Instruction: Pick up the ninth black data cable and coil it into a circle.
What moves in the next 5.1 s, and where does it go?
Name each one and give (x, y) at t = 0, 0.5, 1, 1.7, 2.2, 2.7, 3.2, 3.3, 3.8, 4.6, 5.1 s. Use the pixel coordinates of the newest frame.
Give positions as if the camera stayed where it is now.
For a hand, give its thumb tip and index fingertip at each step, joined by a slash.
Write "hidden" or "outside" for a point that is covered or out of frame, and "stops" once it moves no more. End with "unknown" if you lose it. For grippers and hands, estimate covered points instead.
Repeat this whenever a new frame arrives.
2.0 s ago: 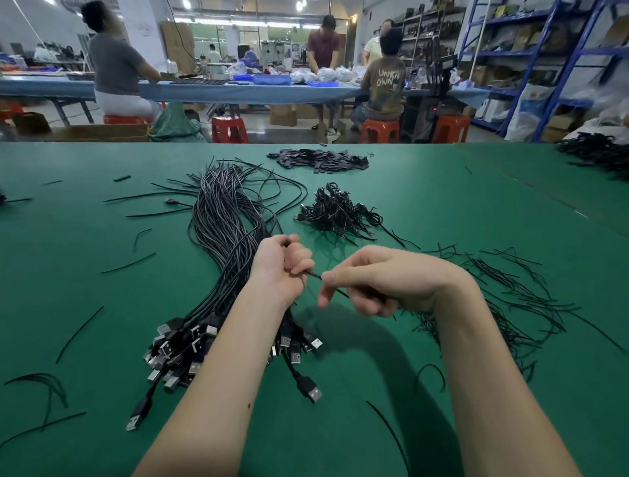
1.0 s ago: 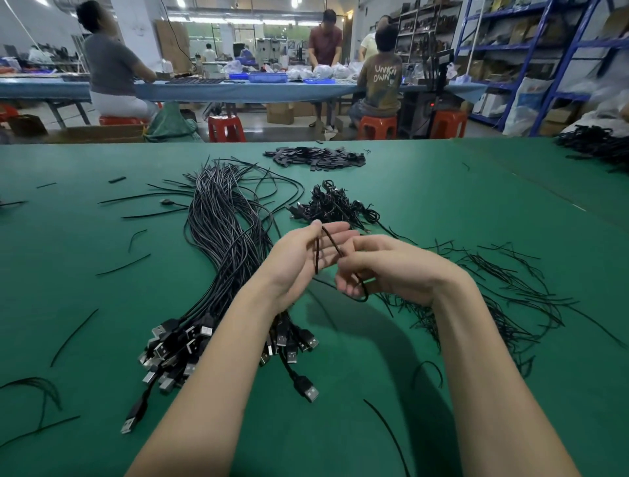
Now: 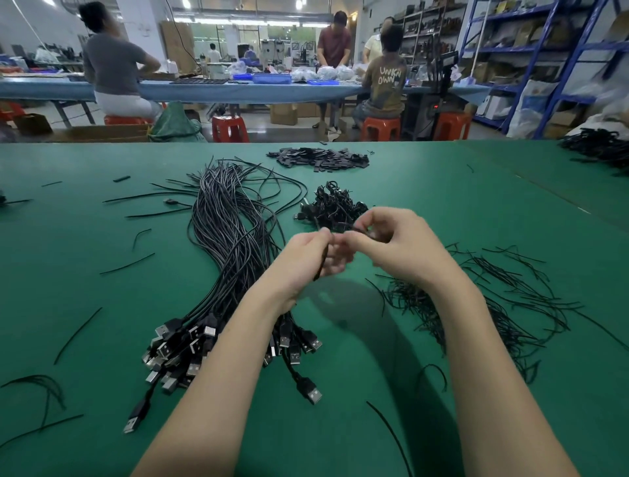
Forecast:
black USB data cable: (323, 256) (325, 264) (317, 264) (327, 268) (322, 266) (326, 264) (330, 261) (331, 261) (335, 240) (355, 253) (326, 256)
left hand: (328, 231)/(352, 249) (335, 239)/(348, 257) (317, 242)/(345, 258) (329, 224)/(327, 244) (324, 220)/(323, 244) (328, 223)/(330, 247) (324, 221)/(329, 245) (326, 224)/(331, 247) (330, 233)/(345, 239) (346, 240)/(348, 246) (317, 254)/(319, 253)
right hand: (352, 226)/(359, 237) (330, 298)/(348, 314) (353, 232)/(348, 247) (343, 247)/(336, 251) (336, 250)/(324, 253) (335, 254)/(326, 262) (337, 254)/(330, 256) (338, 253)/(334, 255) (343, 237)/(342, 228) (351, 230)/(358, 236) (368, 278)/(373, 279)

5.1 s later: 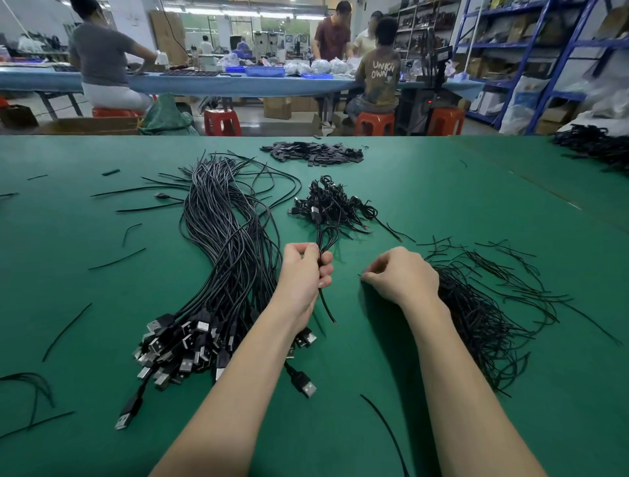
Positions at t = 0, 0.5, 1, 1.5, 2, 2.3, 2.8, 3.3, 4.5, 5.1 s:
black USB data cable: (320, 251) (317, 248) (324, 247) (312, 246) (349, 262) (364, 280) (341, 264) (322, 246) (329, 223) (313, 239)
black twist tie: (366, 274) (375, 240) (326, 233) (325, 238) (356, 259) (360, 267) (339, 247) (325, 240) (334, 226) (317, 231)
left hand: (312, 249)/(314, 248) (308, 248)/(311, 247) (317, 243)/(320, 244) (305, 235)/(306, 241) (346, 250)/(335, 258) (356, 275)/(345, 279) (343, 257)/(330, 252) (326, 246)/(323, 241) (327, 225)/(323, 211) (316, 227)/(314, 226)
right hand: (363, 272)/(367, 274) (370, 227)/(368, 226) (329, 233)/(331, 230) (334, 235)/(334, 238) (354, 253)/(351, 260) (359, 260)/(361, 265) (339, 240)/(338, 246) (331, 237)/(333, 240) (334, 223)/(331, 234) (322, 232)/(324, 228)

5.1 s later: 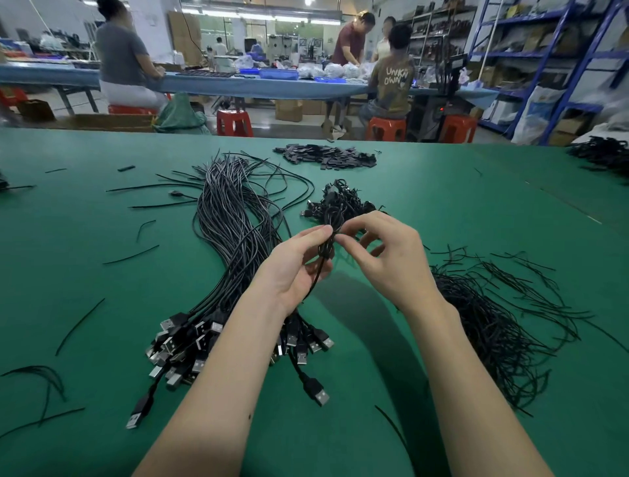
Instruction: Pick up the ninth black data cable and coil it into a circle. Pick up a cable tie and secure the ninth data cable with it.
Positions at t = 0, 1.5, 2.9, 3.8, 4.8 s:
black USB data cable: (328, 243) (326, 247) (341, 242) (339, 199) hidden
black twist tie: (333, 235) (333, 242) (344, 245) hidden hidden
left hand: (332, 231)/(330, 230) (331, 234)/(333, 239) (345, 241)/(332, 233) (343, 195)/(334, 197) (327, 245)/(336, 261)
right hand: (339, 236)/(341, 232) (341, 239)/(344, 238) (359, 241)/(354, 244) (336, 261)/(331, 275) (309, 334)/(317, 321)

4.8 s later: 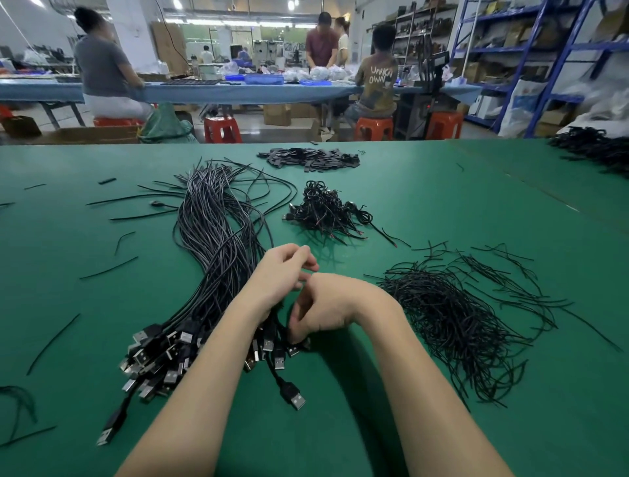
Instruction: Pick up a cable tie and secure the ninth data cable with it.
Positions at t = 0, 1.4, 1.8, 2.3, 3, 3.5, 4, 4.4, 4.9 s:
black USB data cable: (292, 320) (309, 274) (312, 254) (310, 262) (287, 229) (317, 241) (305, 245) (313, 252) (325, 248)
left hand: (305, 247)/(315, 263) (292, 207)/(284, 232) (319, 229)/(341, 247) (326, 229)/(336, 259) (280, 192)/(313, 197) (313, 229)/(331, 254) (293, 215)/(312, 227) (302, 218)/(305, 238) (316, 224)/(324, 238)
right hand: (288, 337)/(296, 324) (342, 283)/(347, 289) (332, 233)/(334, 229) (336, 267)/(340, 262) (298, 274)/(299, 303) (351, 234)/(338, 235) (314, 265)/(325, 293) (339, 234)/(333, 241) (330, 238)/(333, 245)

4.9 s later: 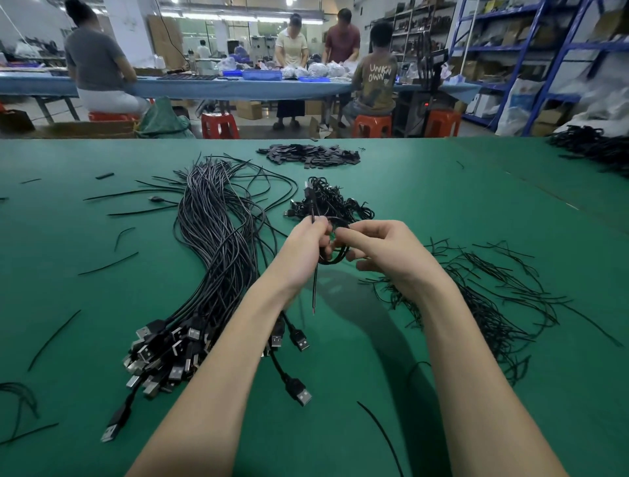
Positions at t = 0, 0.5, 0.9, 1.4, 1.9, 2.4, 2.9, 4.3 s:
black USB data cable: (330, 244) (342, 226) (350, 233) (337, 235) (331, 218) (341, 240) (338, 245) (324, 239)
black twist tie: hidden hidden hidden hidden hidden (367, 281) (377, 241) (335, 240)
left hand: (321, 219)/(329, 234) (342, 232)/(350, 232) (349, 239)/(356, 245) (331, 230)/(335, 235) (321, 216)/(322, 220) (329, 240)/(331, 243) (329, 244)/(329, 246) (317, 233)/(321, 235)
right hand: (336, 234)/(338, 240) (351, 217)/(347, 210) (347, 222)/(350, 226) (362, 261)/(357, 269) (336, 262)/(310, 253) (379, 282)/(369, 278) (373, 228)/(372, 231) (339, 243)/(343, 241)

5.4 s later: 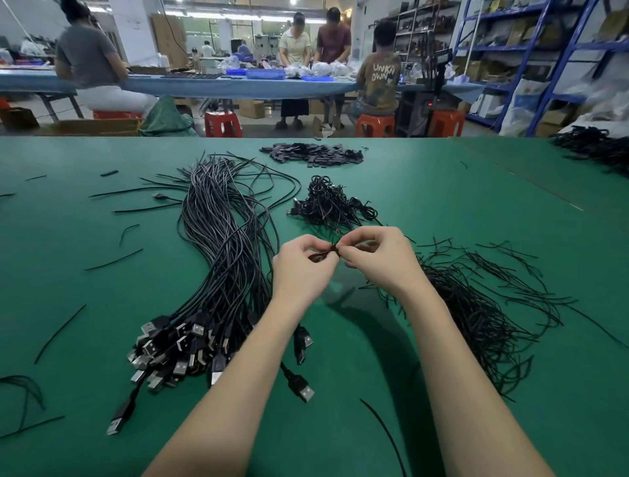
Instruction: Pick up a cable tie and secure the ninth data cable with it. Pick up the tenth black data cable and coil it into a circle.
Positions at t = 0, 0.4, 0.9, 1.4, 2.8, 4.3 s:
black USB data cable: (329, 253) (330, 254) (329, 241) (322, 250) (321, 251) (306, 215)
left hand: (336, 252)/(334, 251) (334, 251)/(337, 248) (329, 244)/(323, 239) (328, 245)/(322, 242) (325, 247)/(323, 247) (304, 219)/(301, 217)
right hand: (343, 250)/(337, 249) (339, 242)/(339, 248) (336, 240)/(338, 243) (334, 250)/(336, 231) (328, 242)/(331, 245) (337, 242)/(331, 261)

